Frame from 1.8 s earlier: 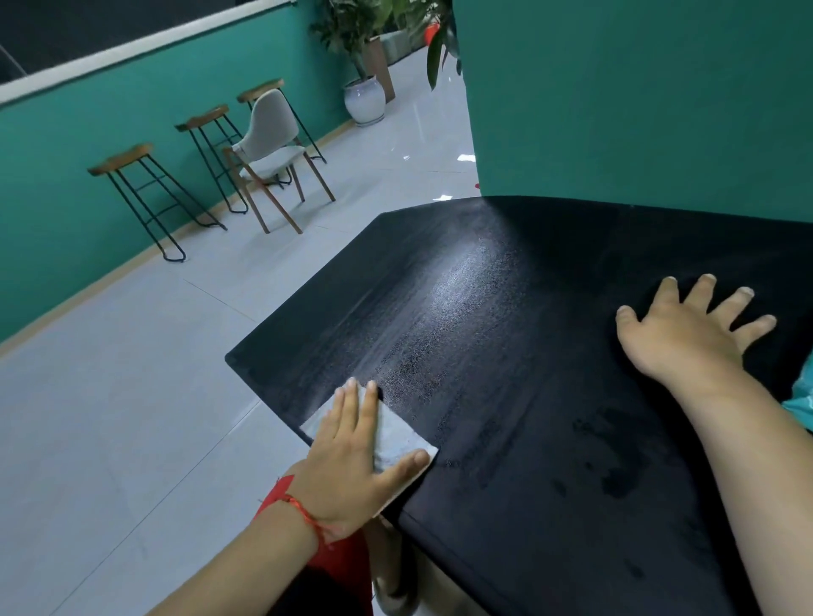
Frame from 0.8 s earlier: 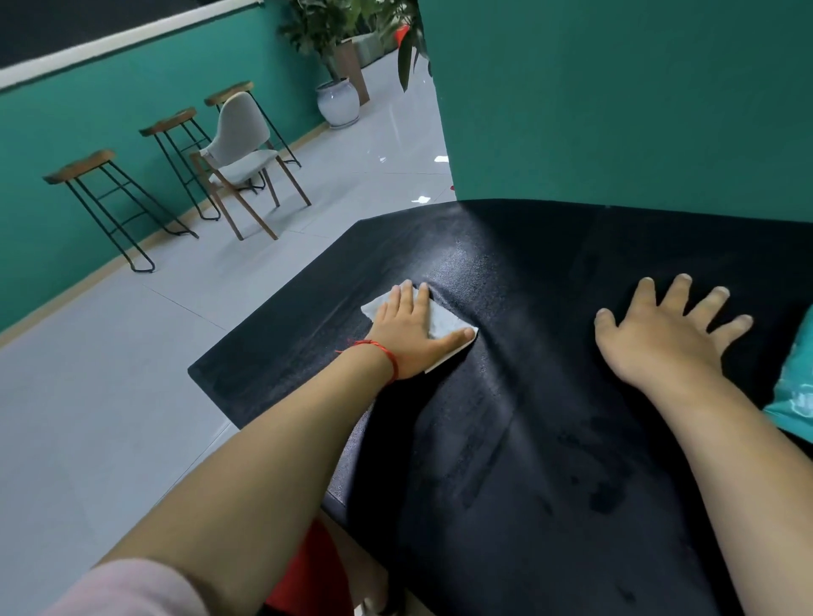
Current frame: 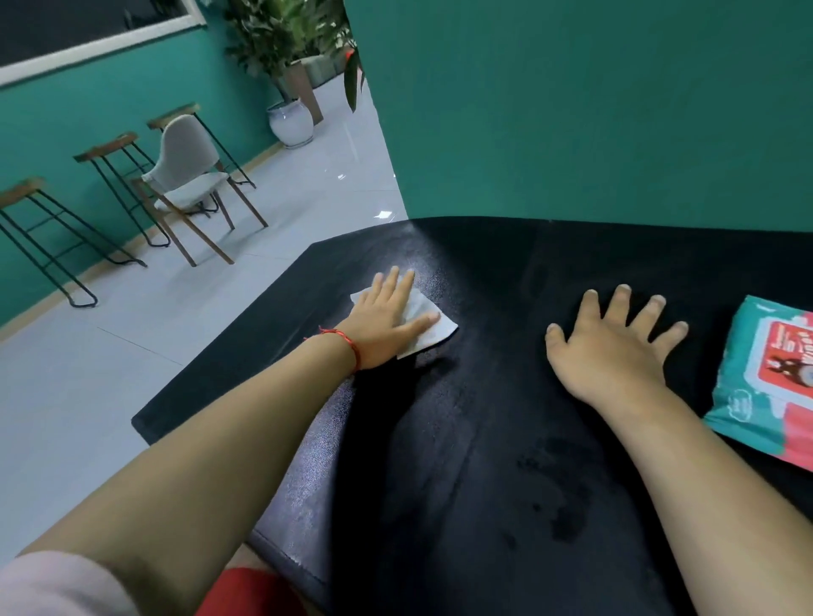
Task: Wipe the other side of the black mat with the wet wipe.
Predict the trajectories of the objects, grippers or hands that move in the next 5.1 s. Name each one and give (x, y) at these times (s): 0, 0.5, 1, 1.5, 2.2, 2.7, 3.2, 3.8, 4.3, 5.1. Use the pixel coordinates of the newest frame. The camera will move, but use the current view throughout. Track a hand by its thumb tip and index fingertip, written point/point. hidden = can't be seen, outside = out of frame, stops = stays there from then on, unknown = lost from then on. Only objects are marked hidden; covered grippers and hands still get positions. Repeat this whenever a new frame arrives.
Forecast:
white wet wipe: (418, 311) (430, 327) (413, 315) (472, 317) (537, 278) (542, 269) (557, 256) (553, 255) (557, 282) (544, 325)
teal and pink pack of wipes: (771, 378) (771, 378) (771, 378) (771, 378) (771, 378) (771, 378) (771, 378) (771, 378) outside outside
left hand: (434, 314)/(408, 269) (414, 278)/(390, 279) (455, 287)/(415, 267) (527, 294)/(490, 264) (594, 256)/(567, 227) (579, 262)/(559, 234) (597, 241)/(575, 217) (594, 239)/(564, 218) (592, 271)/(579, 240) (583, 319)/(566, 280)
right hand: (558, 325)/(602, 294) (558, 324)/(602, 293) (557, 324)/(599, 292) (557, 323)/(599, 291) (586, 310)/(600, 284) (590, 310)/(613, 277) (597, 304)/(612, 269) (614, 301)/(625, 266) (647, 327)/(630, 283) (656, 341)/(653, 309)

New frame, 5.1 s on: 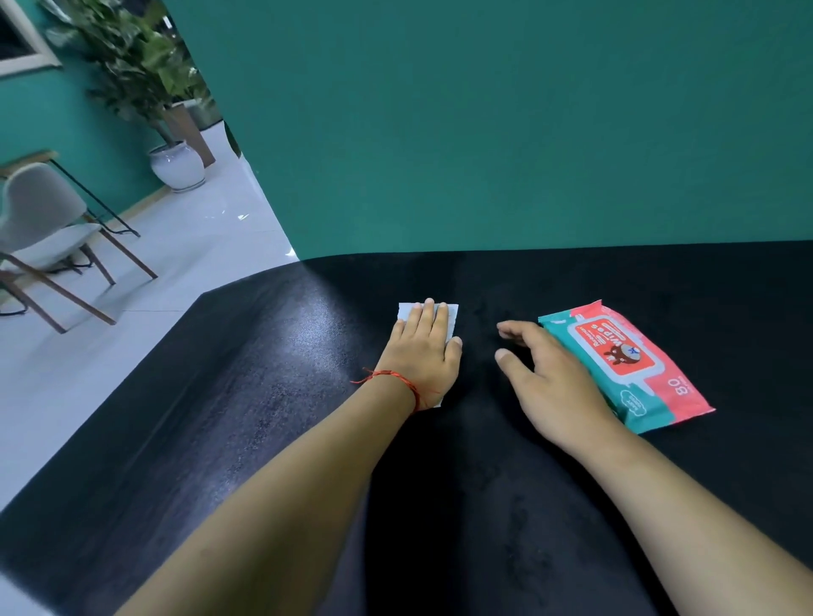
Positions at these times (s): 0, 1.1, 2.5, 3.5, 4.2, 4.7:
white wet wipe: (424, 348) (391, 483) outside outside (427, 600) (442, 534)
left hand: (453, 338)/(439, 305) (421, 484)/(414, 421) outside outside outside/(461, 534) (496, 563)/(474, 473)

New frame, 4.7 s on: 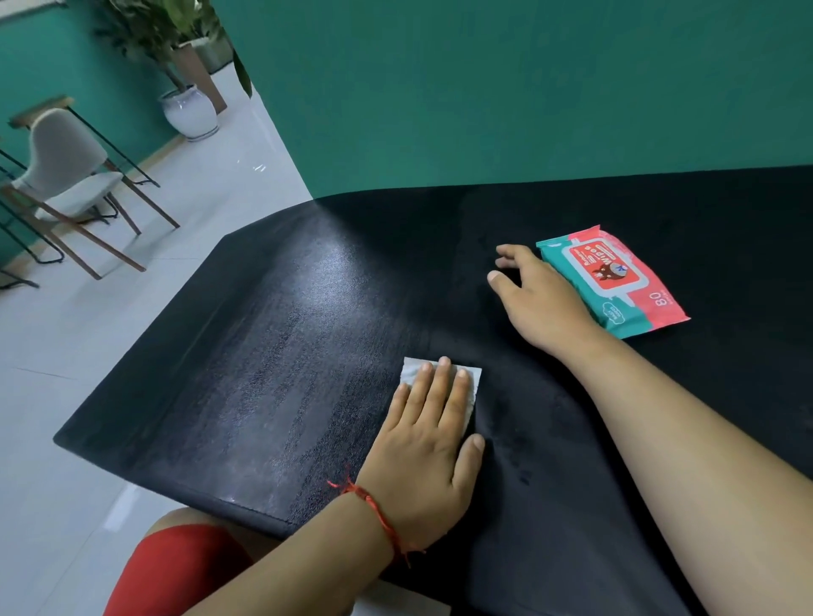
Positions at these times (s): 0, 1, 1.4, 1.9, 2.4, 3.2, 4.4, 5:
white wet wipe: (433, 415) (457, 331) (465, 295) (475, 263) (481, 228) (483, 207) (523, 222) (520, 251)
left hand: (477, 435)/(464, 370) (492, 336)/(480, 291) (502, 294)/(483, 256) (506, 258)/(492, 225) (510, 218)/(496, 193) (513, 196)/(497, 177) (553, 215)/(538, 190) (549, 244)/(538, 215)
right hand: (495, 271)/(498, 246) (545, 273)/(562, 242) (545, 273)/(563, 242) (539, 274)/(551, 241) (538, 272)/(549, 239) (537, 270)/(546, 236) (599, 250)/(615, 222) (595, 248)/(616, 224)

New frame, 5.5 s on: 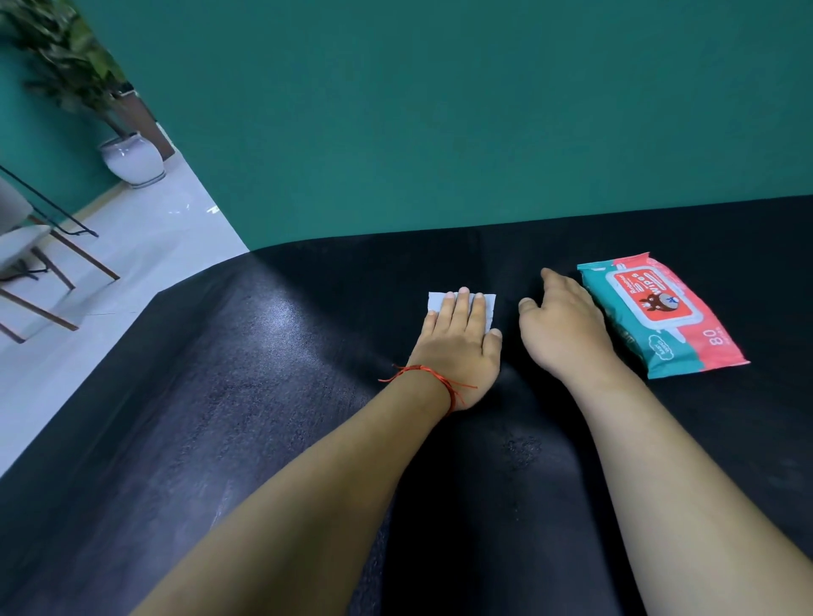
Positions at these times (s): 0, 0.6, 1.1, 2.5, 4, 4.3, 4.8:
white wet wipe: (457, 333) (450, 367) (444, 410) (427, 472) (424, 500) (423, 515) (424, 546)
left hand: (489, 330)/(475, 293) (487, 389)/(463, 341) (488, 458)/(460, 389) (444, 606)/(454, 506) outside/(449, 596) outside (408, 496)/(441, 468)
right hand: (531, 296)/(552, 268) (533, 303)/(551, 276) (539, 338)/(545, 306) (444, 438)/(447, 413) (444, 403)/(423, 370) (438, 381)/(447, 333) (493, 370)/(495, 328)

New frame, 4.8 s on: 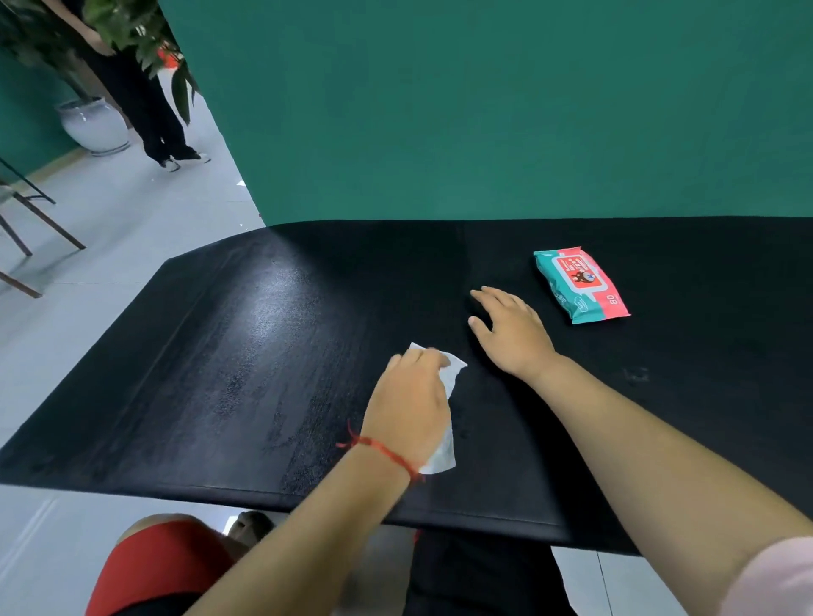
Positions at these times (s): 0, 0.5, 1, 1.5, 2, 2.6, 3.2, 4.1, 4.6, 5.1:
white wet wipe: (434, 406) (426, 403) (429, 398) (435, 356) (432, 415) (414, 460) (260, 436) (299, 419) (321, 368) (337, 327)
black mat: (475, 352) (475, 352) (475, 352) (475, 352) (475, 352) (467, 354) (347, 348) (380, 343) stops
left hand: (426, 377)/(445, 364) (458, 393)/(449, 356) (463, 384)/(449, 343) (466, 341)/(451, 309) (465, 399)/(448, 358) (451, 446)/(437, 394) (289, 426)/(292, 382) (327, 407)/(330, 361) (345, 355)/(349, 317) (358, 316)/(358, 286)
right hand: (474, 317)/(476, 290) (501, 320)/(505, 300) (500, 319)/(503, 301) (504, 321)/(503, 306) (498, 322)/(502, 299) (483, 320)/(494, 293) (351, 319)/(369, 292) (396, 304)/(415, 285) stops

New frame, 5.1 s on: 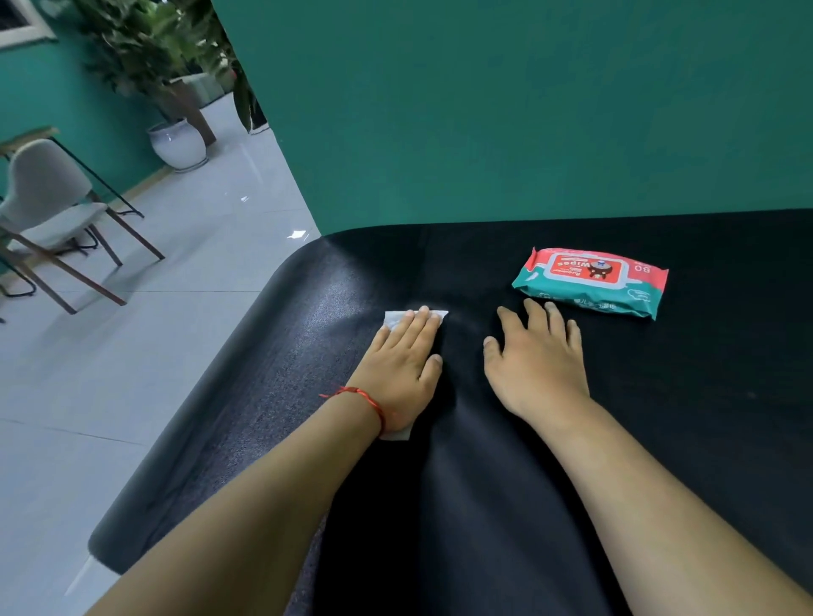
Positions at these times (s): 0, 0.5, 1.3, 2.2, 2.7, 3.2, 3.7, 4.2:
white wet wipe: (406, 368) (420, 313) (425, 278) (426, 270) (441, 256) (450, 267) (453, 259) (445, 292)
left hand: (434, 356)/(433, 312) (445, 300)/(442, 267) (447, 262)/(445, 239) (451, 254)/(447, 239) (463, 240)/(457, 224) (474, 253)/(465, 235) (476, 245)/(468, 228) (468, 279)/(460, 255)
right hand: (492, 336)/(506, 305) (489, 333)/(503, 298) (480, 334)/(497, 298) (476, 335)/(496, 297) (484, 331)/(496, 297) (484, 331)/(496, 299) (493, 325)/(497, 297) (514, 315)/(511, 295)

